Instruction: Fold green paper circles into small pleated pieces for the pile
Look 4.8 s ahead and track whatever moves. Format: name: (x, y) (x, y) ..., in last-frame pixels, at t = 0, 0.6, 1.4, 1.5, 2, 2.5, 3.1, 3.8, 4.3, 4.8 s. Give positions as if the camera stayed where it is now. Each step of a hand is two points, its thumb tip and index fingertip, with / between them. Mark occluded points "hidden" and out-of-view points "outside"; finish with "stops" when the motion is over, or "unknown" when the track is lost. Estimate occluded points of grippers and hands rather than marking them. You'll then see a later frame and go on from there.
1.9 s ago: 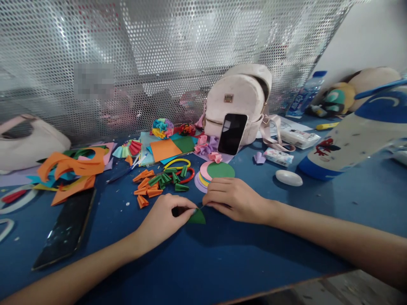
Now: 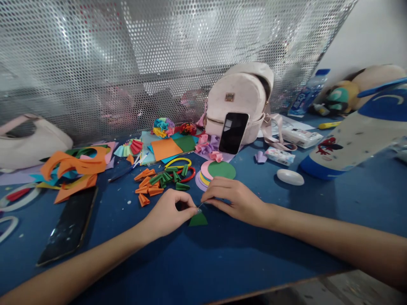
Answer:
folded green paper piece: (198, 219) (201, 218) (201, 217) (202, 217) (202, 212) (201, 215) (201, 214) (204, 217) (201, 210) (200, 214)
left hand: (198, 211)/(193, 219) (205, 216)/(193, 217) (200, 214)/(196, 217) (201, 216)/(194, 218) (197, 217)/(196, 219) (194, 215)/(197, 221) (197, 220)/(198, 223) (199, 221)/(199, 223) (199, 229)/(203, 221) (194, 231)/(200, 222)
right hand: (206, 200)/(203, 205) (203, 208)/(202, 211) (206, 205)/(199, 209) (205, 207)/(201, 212) (205, 207)/(206, 214) (205, 209)/(205, 214) (211, 214)/(208, 219) (212, 214)/(210, 217) (214, 213)/(214, 215) (215, 230)/(196, 209)

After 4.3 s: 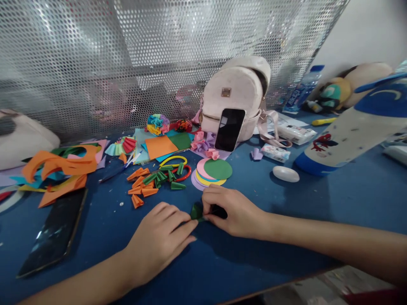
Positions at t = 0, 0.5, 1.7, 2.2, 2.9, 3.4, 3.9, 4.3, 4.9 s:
folded green paper piece: (197, 212) (195, 216) (194, 216) (196, 216) (196, 217) (193, 215) (193, 215) (194, 219) (195, 224)
thin metal craft tool: hidden hidden (212, 223) (210, 218) (208, 211) (211, 200) (209, 202) (198, 208) (207, 204)
left hand: (195, 233)/(199, 224) (190, 235)/(196, 224) (185, 232)/(192, 225) (195, 226)/(197, 208) (192, 224)/(197, 216) (189, 211)/(197, 215) (190, 207)/(195, 220) (193, 212)/(192, 218) (192, 212)/(189, 224)
right hand: (211, 215)/(211, 217) (211, 233)/(192, 211) (214, 252)/(195, 230) (216, 219)/(208, 221) (221, 204)/(220, 210) (204, 201)/(203, 206) stops

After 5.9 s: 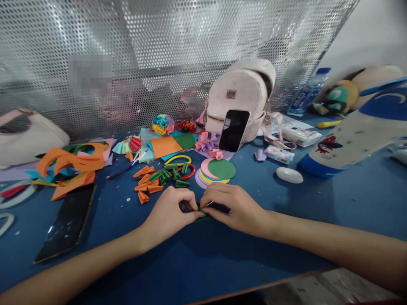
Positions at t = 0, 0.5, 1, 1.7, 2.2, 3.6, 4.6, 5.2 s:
folded green paper piece: (203, 217) (202, 215) (201, 217) (203, 210) (203, 207) (202, 206) (207, 219) (201, 207)
thin metal craft tool: (209, 204) (217, 202) (216, 199) (214, 201) (213, 202) hidden hidden (217, 194)
left hand: (202, 214)/(194, 218) (198, 210)/(200, 216) (200, 213)/(198, 218) (197, 208)/(200, 214) (196, 207)/(196, 212) (195, 209)/(200, 211) (202, 219)/(197, 221) (201, 209)/(202, 211)
right hand: (203, 208)/(202, 211) (205, 202)/(206, 206) (203, 202)/(208, 207) (206, 203)/(207, 207) (208, 201)/(207, 208) (206, 206)/(207, 210) (205, 211)/(208, 213) (215, 190)/(222, 197)

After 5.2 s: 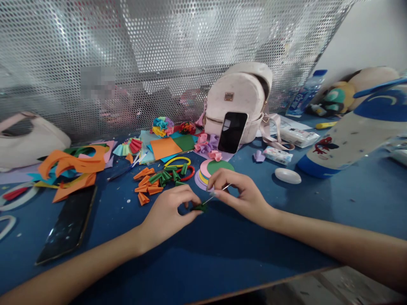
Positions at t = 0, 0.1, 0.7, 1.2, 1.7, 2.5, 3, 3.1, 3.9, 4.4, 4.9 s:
folded green paper piece: (200, 208) (200, 203) (201, 196) (201, 196) (201, 194) (200, 193) (196, 195) (197, 196) (196, 194) (197, 197) (202, 197)
thin metal craft tool: (215, 195) (216, 188) hidden hidden (210, 189) (211, 201) (212, 191) (210, 195) (217, 183) hidden hidden
left hand: (199, 210)/(201, 211) (197, 206)/(201, 207) (195, 199)/(196, 195) (199, 202)/(201, 195) (195, 198)/(198, 195) (190, 196)/(195, 192) (190, 195)/(191, 193) (190, 196)/(192, 195) (189, 197)/(191, 192) (193, 199)/(194, 195) (196, 201)/(199, 197)
right hand: (212, 191)/(219, 197) (220, 173)/(226, 185) (209, 197)/(214, 191) (207, 196)/(208, 197) (210, 189)/(207, 187) (206, 189)/(207, 193) (213, 183)/(213, 177) (213, 184)/(217, 182) (217, 180)/(208, 184) (217, 185)/(210, 197) (206, 198)/(208, 202)

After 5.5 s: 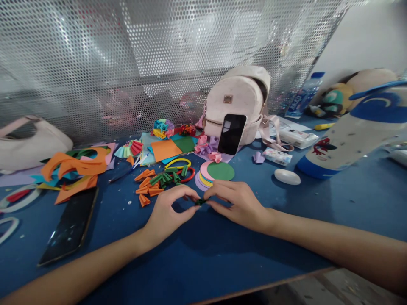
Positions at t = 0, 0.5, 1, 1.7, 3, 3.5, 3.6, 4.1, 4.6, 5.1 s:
folded green paper piece: (201, 202) (203, 208) (199, 207) (204, 215) (201, 202) (202, 207) (203, 206) (206, 208) (201, 203) (197, 198)
left hand: (197, 205)/(199, 201) (202, 214)/(198, 202) (194, 204)/(193, 208) (201, 209)/(197, 217) (192, 198)/(193, 201) (196, 202)/(197, 211) (201, 205)/(201, 212) (206, 207)/(202, 215) (196, 202)/(201, 196) (190, 194)/(195, 194)
right hand: (209, 198)/(206, 201) (209, 200)/(206, 207) (210, 203)/(208, 201) (211, 205)/(209, 208) (212, 197)/(215, 204) (211, 200)/(214, 207) (212, 200)/(214, 208) (211, 203)/(214, 211) (209, 199)/(208, 202) (217, 179)/(209, 180)

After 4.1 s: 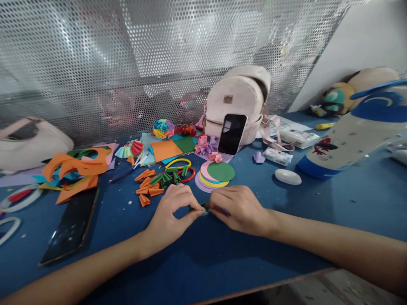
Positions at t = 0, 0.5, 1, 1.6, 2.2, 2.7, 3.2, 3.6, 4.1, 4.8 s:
folded green paper piece: (205, 208) (201, 203) (197, 197) stops
thin metal craft tool: hidden hidden (214, 186) (221, 184) stops
left hand: (206, 207)/(201, 215) (196, 202)/(200, 196) (190, 194)/(195, 194) stops
right hand: (211, 203)/(214, 211) (209, 199)/(208, 202) (216, 179)/(209, 180) (219, 174)/(222, 183) stops

